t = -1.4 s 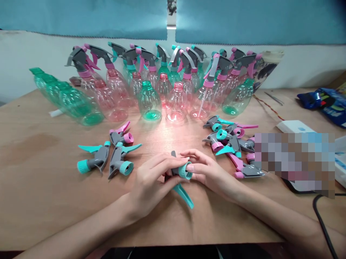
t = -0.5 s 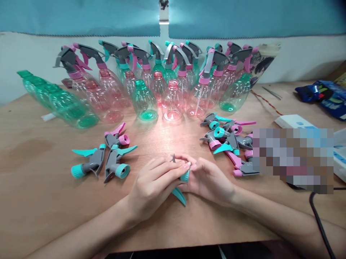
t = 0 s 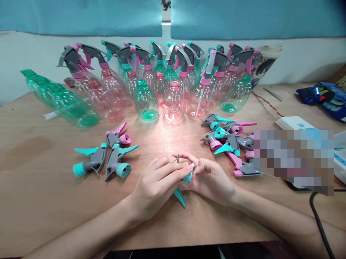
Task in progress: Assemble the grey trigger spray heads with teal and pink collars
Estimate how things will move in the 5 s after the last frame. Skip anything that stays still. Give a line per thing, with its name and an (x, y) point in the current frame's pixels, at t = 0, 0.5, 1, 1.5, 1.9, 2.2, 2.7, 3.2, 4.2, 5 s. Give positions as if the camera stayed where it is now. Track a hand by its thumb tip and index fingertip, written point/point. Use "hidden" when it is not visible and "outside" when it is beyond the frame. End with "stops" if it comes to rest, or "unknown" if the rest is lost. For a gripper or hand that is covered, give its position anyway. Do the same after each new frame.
grey spray head with teal collar: (182, 178) (183, 178) (179, 169) (167, 156) (162, 152) (160, 149) (166, 156) (171, 165) (171, 171) (165, 170)
small white gasket ring: hidden hidden (183, 181) (188, 171) (189, 176) (188, 175) (187, 163) (176, 163) (177, 171) hidden
left hand: (184, 177)/(193, 171) (186, 177)/(196, 172) (183, 170)/(188, 162) (171, 159)/(174, 147) (171, 154)/(167, 140) (170, 153)/(165, 139) (172, 159)/(171, 146) (177, 169)/(183, 153) (177, 172)/(184, 160) (174, 169)/(181, 159)
right hand: (196, 173)/(181, 158) (193, 172)/(180, 158) (192, 178)/(186, 164) (182, 175)/(178, 160) (183, 170)/(179, 153) (188, 178)/(191, 170) (189, 162)/(188, 163) (183, 160)/(179, 162) (191, 169)/(179, 154) (182, 166)/(174, 139)

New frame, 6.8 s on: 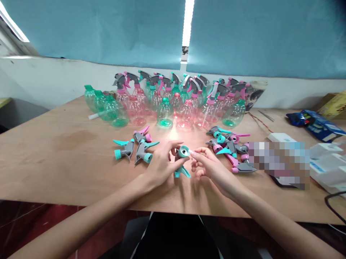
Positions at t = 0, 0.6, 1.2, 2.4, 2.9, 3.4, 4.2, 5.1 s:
grey spray head with teal collar: (182, 155) (138, 141) (141, 141) stops
grey spray head with teal collar: (214, 131) (214, 131) (214, 131) (215, 130) (197, 136) (191, 159) (190, 157) (190, 155)
grey spray head with teal collar: (228, 145) (228, 145) (228, 145) (223, 145) (226, 147) (227, 149) (196, 139) (206, 135)
left hand: (186, 158)/(183, 144) (142, 142)/(145, 131) (215, 143)/(215, 142) (212, 135)/(223, 134) (198, 141)/(197, 140) (191, 164)/(197, 157) (192, 164)/(195, 154) (196, 160)/(196, 148)
right hand: (190, 152)/(194, 155) (226, 184)/(225, 170) (258, 185)/(257, 173) (221, 161)/(221, 142) (214, 162)/(217, 139) (225, 150)/(218, 147) (195, 153)/(194, 134) (218, 137)/(215, 132)

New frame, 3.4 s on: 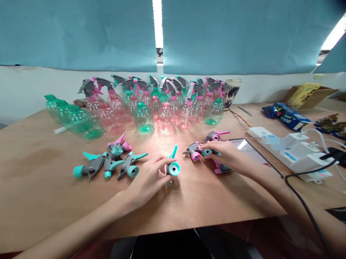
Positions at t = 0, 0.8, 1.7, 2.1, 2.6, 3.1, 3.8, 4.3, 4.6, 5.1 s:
grey spray head with teal collar: (210, 152) (177, 144) (188, 139) (185, 139) stops
grey spray head with pink collar: (194, 151) hidden (201, 146) (196, 147) stops
small white gasket ring: (174, 169) (173, 167) (171, 164) (171, 164) (170, 163) (172, 166) hidden hidden hidden hidden
left hand: (171, 174)/(177, 166) (173, 174)/(176, 162) (176, 170)/(175, 156) (176, 171)/(175, 159) (171, 169)/(174, 157) (171, 172)/(176, 160) (171, 167)/(174, 162) (171, 170)/(175, 165) (172, 168)/(175, 166) (170, 167)/(174, 166)
right hand: (207, 153)/(200, 150) (177, 160)/(175, 139) (200, 139)/(198, 134) (193, 141)/(192, 135) (180, 157)/(178, 154) (172, 161)/(177, 157) (169, 163)/(167, 168) (170, 164)/(168, 165) (171, 163)/(167, 163) (171, 164)/(166, 162)

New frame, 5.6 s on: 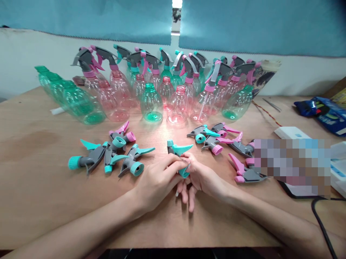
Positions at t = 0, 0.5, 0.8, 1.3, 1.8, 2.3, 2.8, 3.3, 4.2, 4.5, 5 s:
grey spray head with teal collar: (180, 163) (182, 162) (181, 161) (177, 157) (177, 157) (175, 157) (177, 156) (184, 166) (181, 167) stops
small white gasket ring: hidden hidden hidden hidden (185, 172) (202, 169) (201, 145) (188, 169) (188, 171) (188, 170) (186, 169)
left hand: (180, 169)/(188, 169) (183, 170)/(190, 165) (181, 168)/(191, 161) (177, 164)/(185, 158) (179, 165)/(187, 158) (177, 166)/(184, 155) (182, 167)/(184, 153) (186, 178)/(195, 163) stops
right hand: (180, 162)/(176, 163) (186, 169)/(175, 162) (190, 171)/(178, 164) (188, 161)/(176, 168) (185, 169)/(175, 174) (187, 165)/(183, 161) (195, 147)/(198, 152) (185, 173)/(212, 189) (197, 170)/(193, 170) (197, 171)/(192, 172) (195, 172)/(189, 171)

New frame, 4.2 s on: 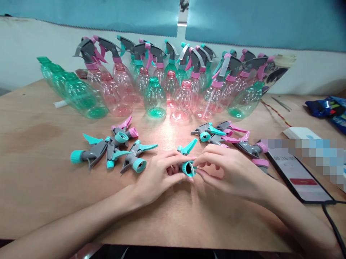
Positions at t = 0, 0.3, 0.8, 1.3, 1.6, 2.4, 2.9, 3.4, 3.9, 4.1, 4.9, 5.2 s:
grey spray head with teal collar: (185, 165) (185, 166) (185, 165) (185, 166) (183, 163) (187, 175) (111, 149) (110, 157) (107, 153) stops
grey spray head with teal collar: (203, 131) (203, 131) (203, 131) (203, 131) (203, 131) (203, 131) (203, 131) (203, 131) (203, 131) (203, 131) (189, 145) (184, 153)
small white gasket ring: (192, 169) (192, 168) (190, 167) hidden hidden hidden (114, 152) (111, 159) (111, 158) stops
left hand: (189, 178)/(198, 162) (190, 178)/(197, 162) (189, 177)/(197, 160) (190, 176)/(198, 163) (189, 173)/(198, 159) (194, 189)/(201, 176) (109, 161)/(116, 141) (104, 160)/(117, 143) (182, 146)/(189, 143) (196, 137)/(207, 137) (195, 154)/(198, 149) (187, 163)/(193, 154)
right hand: (201, 169)/(197, 169) (201, 170)/(196, 171) (200, 171)/(193, 170) (194, 172)/(189, 169) (196, 167)/(190, 168) (195, 186)/(191, 184) (194, 227)/(184, 207) (205, 219)/(194, 200) (249, 220)/(234, 204) (263, 201)/(249, 193) (226, 166)/(222, 154) (200, 151)/(198, 137)

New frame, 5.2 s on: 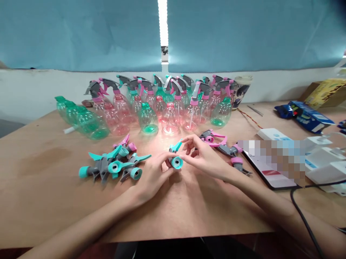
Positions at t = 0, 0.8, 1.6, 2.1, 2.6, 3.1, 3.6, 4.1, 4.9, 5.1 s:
left hand: (175, 167)/(179, 159) (179, 169)/(180, 165) (181, 170)/(183, 167) (181, 171)/(183, 169) (181, 170)/(183, 168) (178, 170)/(179, 164) (177, 170)/(180, 165) (178, 170)/(181, 168) (177, 166)/(180, 161) (176, 167)/(180, 161)
right hand: (181, 155)/(180, 145) (174, 163)/(174, 161) (180, 168)/(181, 158) (182, 170)/(183, 161) (183, 171)/(180, 158) (176, 163)/(175, 156) (176, 162)/(178, 155) (176, 164)/(179, 156) (182, 170)/(177, 152) (179, 159)/(173, 153)

